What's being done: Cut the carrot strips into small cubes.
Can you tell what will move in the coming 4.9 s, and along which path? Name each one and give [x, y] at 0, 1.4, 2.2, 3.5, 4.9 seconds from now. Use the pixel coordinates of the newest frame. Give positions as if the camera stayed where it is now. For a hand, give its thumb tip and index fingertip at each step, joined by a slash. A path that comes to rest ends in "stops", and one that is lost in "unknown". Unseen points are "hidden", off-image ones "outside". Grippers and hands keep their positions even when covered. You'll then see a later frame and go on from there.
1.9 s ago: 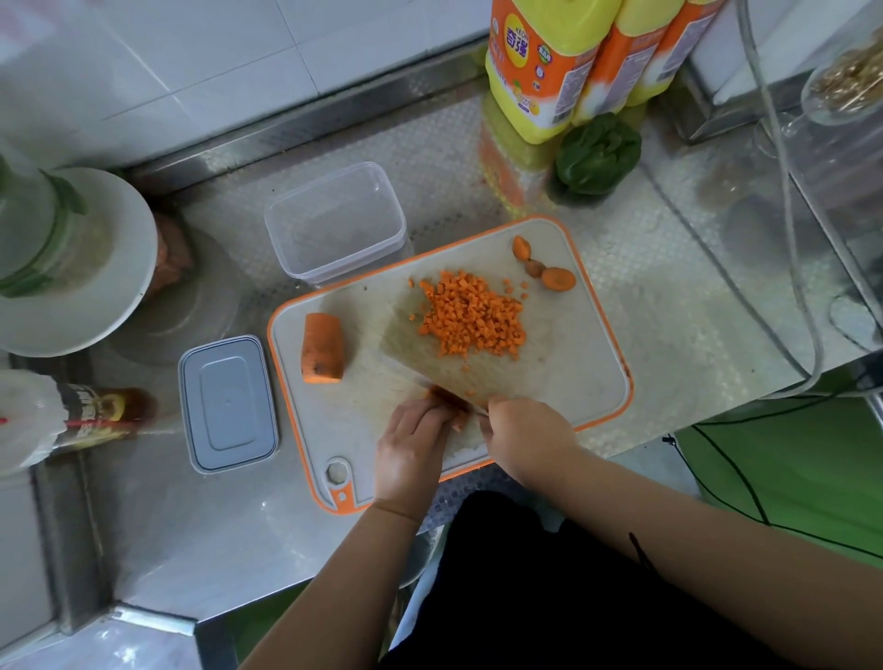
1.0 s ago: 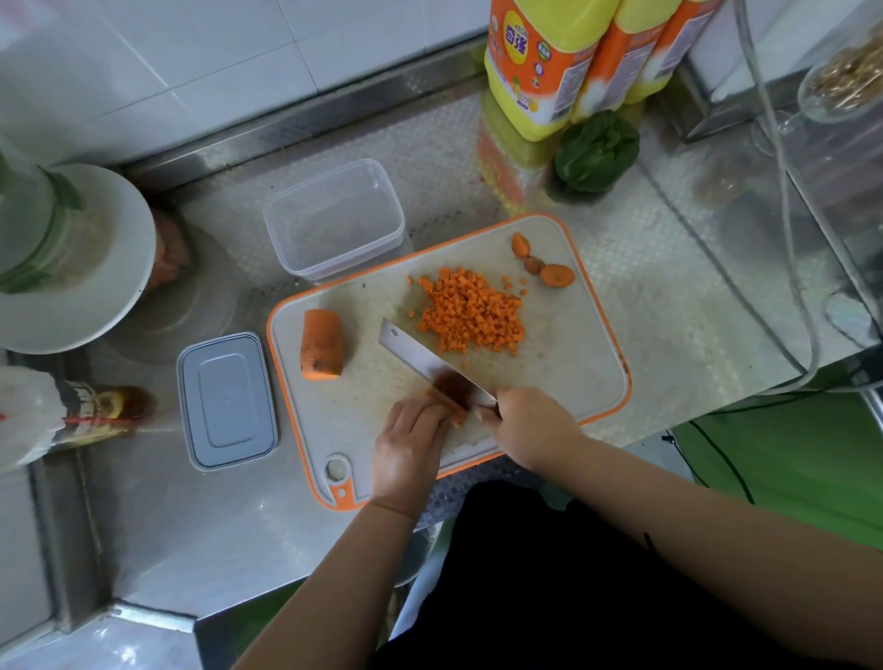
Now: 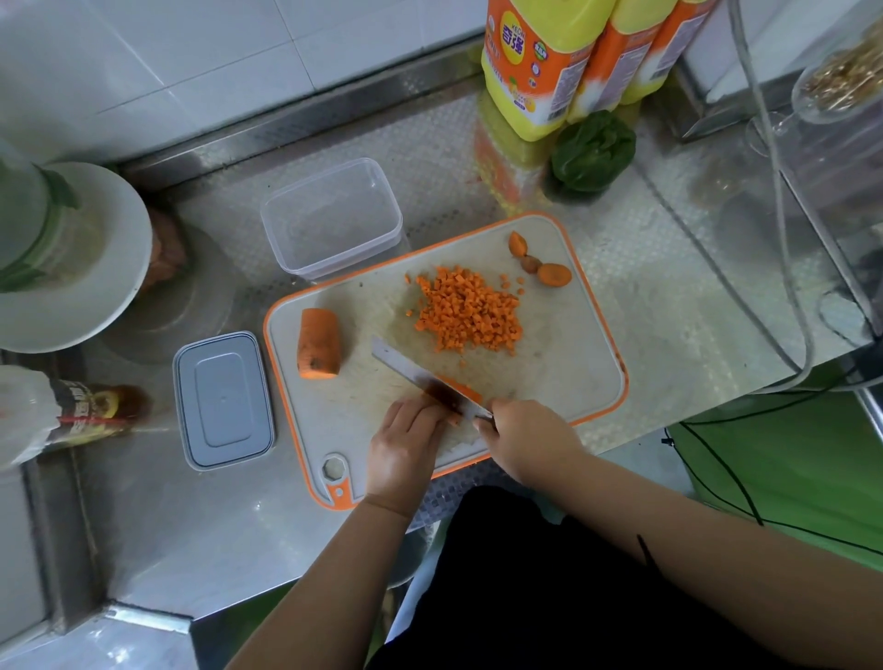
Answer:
steel cleaver with black handle: [436, 383] [431, 394] [433, 391] [454, 390] [498, 340]
left hand: [439, 413]/[442, 410] [434, 416]/[437, 413] [430, 424]/[437, 415] [413, 411]/[412, 405] [500, 419]/[455, 372]
right hand: [475, 411]/[491, 417] [479, 423]/[487, 426] [478, 422]/[495, 431] [481, 404]/[497, 399] [541, 371]/[555, 357]

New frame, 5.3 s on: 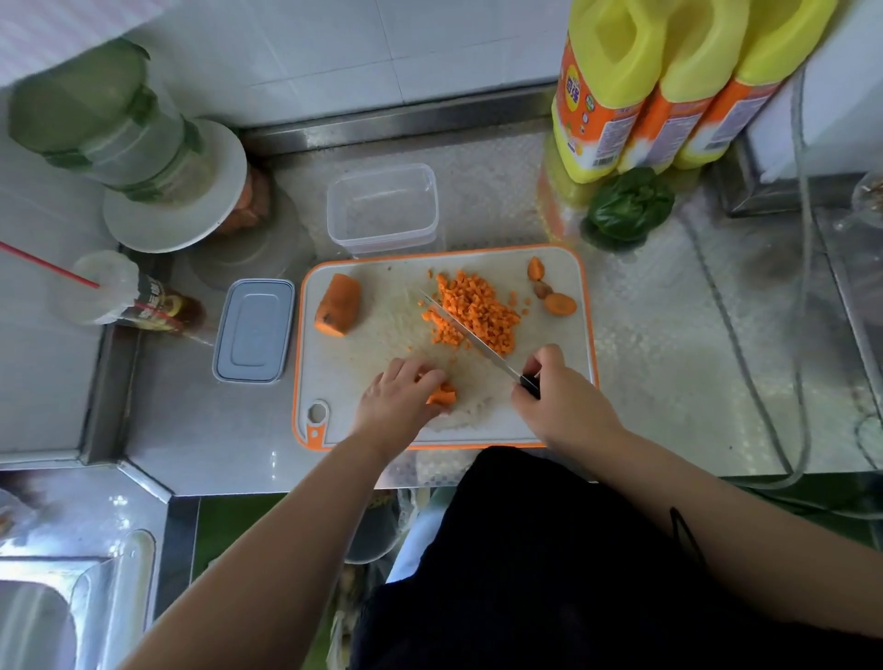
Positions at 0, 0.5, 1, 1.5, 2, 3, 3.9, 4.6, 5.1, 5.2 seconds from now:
steel cleaver with black handle: [476, 340] [465, 348] [468, 352] [441, 363] [443, 362] [430, 354] [418, 343] [430, 357] stops
left hand: [442, 403]/[440, 372] [451, 408]/[414, 351] [446, 381]/[433, 371] [417, 418]/[406, 381] [420, 395]/[418, 378] [435, 388]/[438, 383] [430, 383]/[439, 379] [435, 389]/[440, 385] stops
right hand: [513, 379]/[530, 370] [503, 384]/[519, 374] [502, 386]/[518, 376] [480, 379]/[502, 387] [487, 385]/[508, 395] [473, 373]/[494, 386] [452, 367]/[472, 377] [473, 383]/[496, 396] [467, 385]/[486, 396] [468, 390]/[481, 397]

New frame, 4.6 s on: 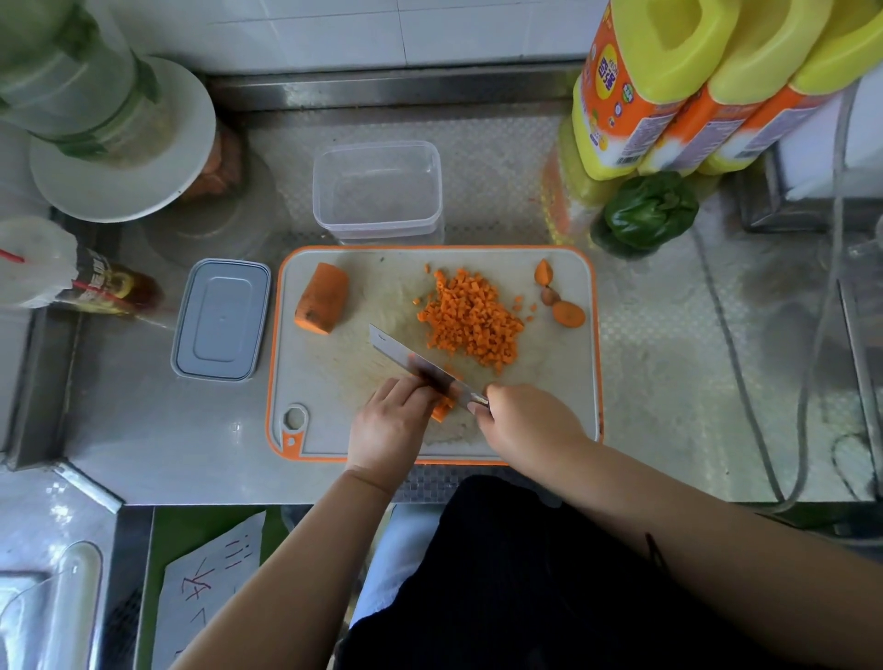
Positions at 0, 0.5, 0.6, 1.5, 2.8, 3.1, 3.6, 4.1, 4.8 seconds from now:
steel cleaver with black handle: [428, 367] [427, 366] [420, 365] [425, 384] [439, 370] [433, 373] [428, 376] [420, 384] [414, 384]
bunch of carrot strips: [441, 402] [437, 401] [438, 399] [429, 390] [416, 398] [418, 399] [422, 392] [427, 385] [427, 383]
left hand: [428, 399]/[434, 395] [423, 402]/[433, 396] [423, 403]/[432, 399] [418, 408]/[421, 403] [423, 414]/[383, 383] [417, 415]/[393, 397] [410, 416]/[415, 410] [417, 403]/[418, 407] [397, 415]/[407, 404]
right hand: [473, 398]/[500, 417] [466, 399]/[485, 411] [466, 403]/[479, 411] [467, 415]/[484, 422] [476, 406]/[500, 426] [474, 409]/[502, 427] [469, 409]/[492, 429] [462, 418]/[476, 428] [452, 421]/[472, 429]

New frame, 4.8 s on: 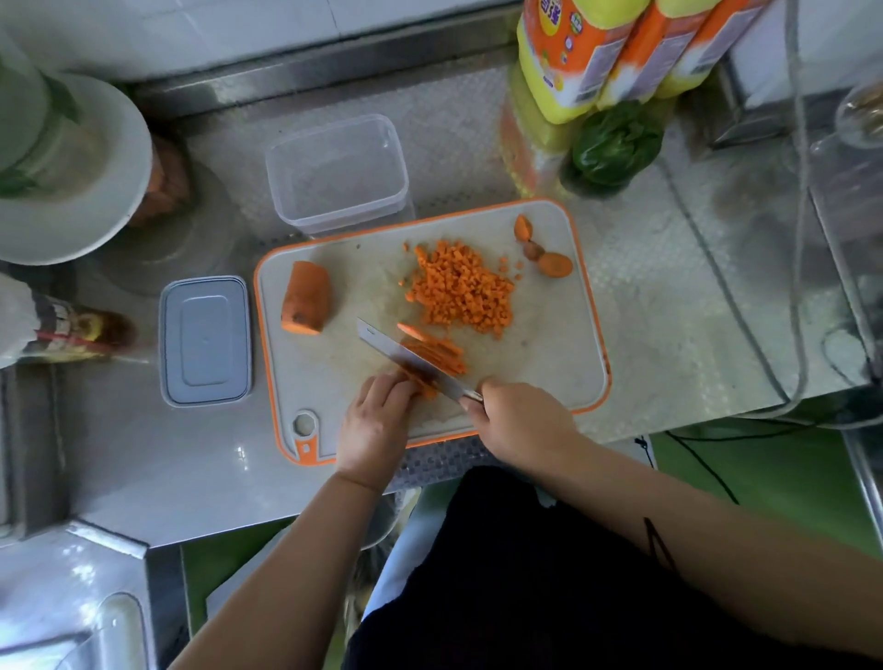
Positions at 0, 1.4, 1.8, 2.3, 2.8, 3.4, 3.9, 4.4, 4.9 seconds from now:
steel cleaver with black handle: [418, 365] [435, 325] [441, 352] [442, 391] [486, 336] [499, 328] [487, 341] [450, 343] [440, 358]
bunch of carrot strips: [430, 361] [419, 358] [431, 361] [431, 361] [431, 361] [447, 371] [439, 359] [423, 369] [413, 375]
left hand: [406, 399]/[414, 386] [418, 390]/[425, 361] [374, 345]/[379, 340] [420, 355]/[405, 383] [368, 332]/[377, 307] [430, 399]/[462, 345] [422, 381]/[445, 345] [438, 385]/[392, 346] [404, 416]/[375, 369]
right hand: [463, 393]/[484, 397] [461, 365]/[489, 391] [473, 364]/[492, 368] [476, 432]/[493, 411] [531, 385]/[547, 377] [542, 393]/[557, 388] [529, 396]/[543, 390] [492, 380]/[509, 377] [476, 389]/[489, 383]

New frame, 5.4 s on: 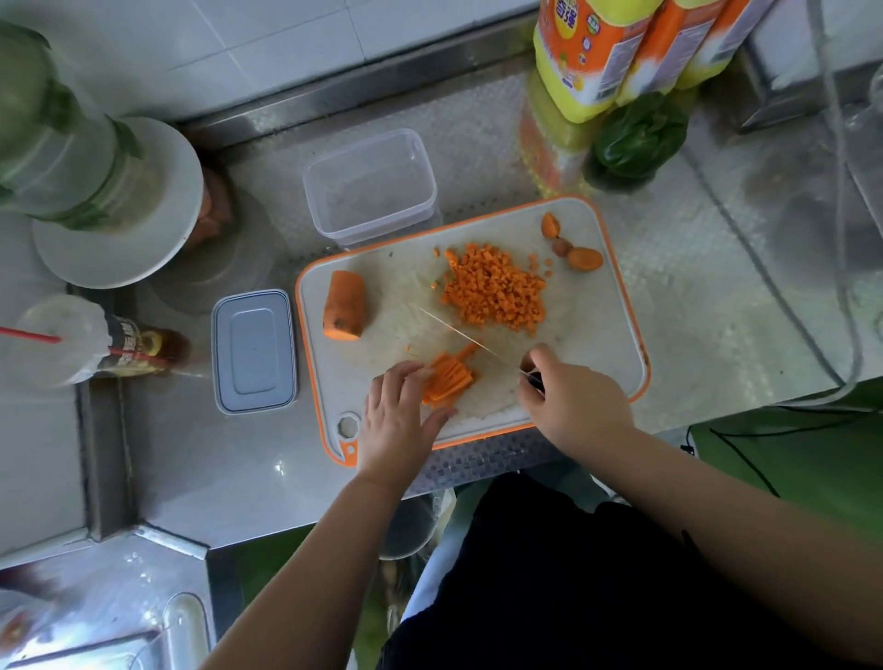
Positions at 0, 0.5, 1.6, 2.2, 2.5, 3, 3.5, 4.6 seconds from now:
steel cleaver with black handle: [477, 343] [481, 337] [460, 358] [455, 355] [448, 356] [453, 353] [448, 359] [441, 353]
left hand: [450, 404]/[426, 371] [419, 409]/[420, 364] [464, 379]/[458, 381] [458, 382]/[451, 376] [459, 380]/[452, 380] [453, 386]/[449, 383] [455, 379]/[447, 381] [436, 394]/[436, 391]
right hand: [521, 374]/[531, 368] [526, 375]/[535, 371] [506, 392]/[517, 403] [496, 387]/[511, 402] [504, 398]/[506, 408] [496, 390]/[513, 404] [491, 397]/[500, 400] [480, 393]/[499, 410]

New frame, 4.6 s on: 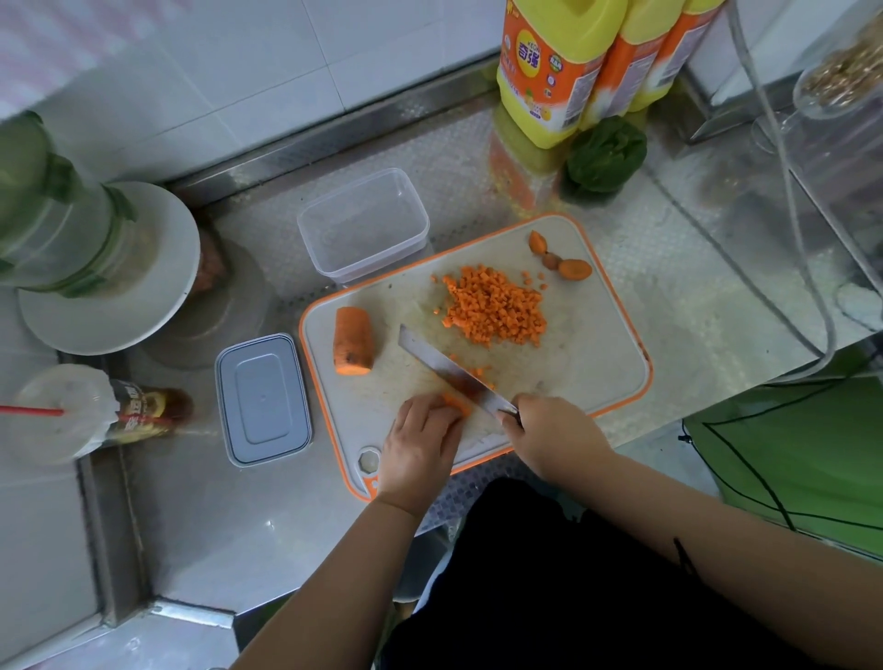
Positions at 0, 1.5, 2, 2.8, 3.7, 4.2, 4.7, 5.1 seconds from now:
steel cleaver with black handle: [457, 374] [450, 376] [443, 404] [437, 407] [508, 335] [521, 318] [550, 335] [529, 329]
bunch of carrot strips: [458, 397] [455, 395] [459, 384] [460, 385] [497, 381] stops
left hand: [455, 416]/[453, 413] [443, 420]/[444, 420] [442, 416]/[444, 414] [427, 416]/[428, 418] [464, 405]/[478, 347] [492, 399]/[522, 339] [473, 385]/[469, 313] [483, 376]/[476, 385]
right hand: [500, 408]/[521, 422] [492, 414]/[514, 434] [485, 429]/[500, 437] [481, 432]/[498, 446] [535, 379]/[567, 409] [554, 363]/[577, 387] [590, 372]/[613, 383] [594, 336]/[606, 341]

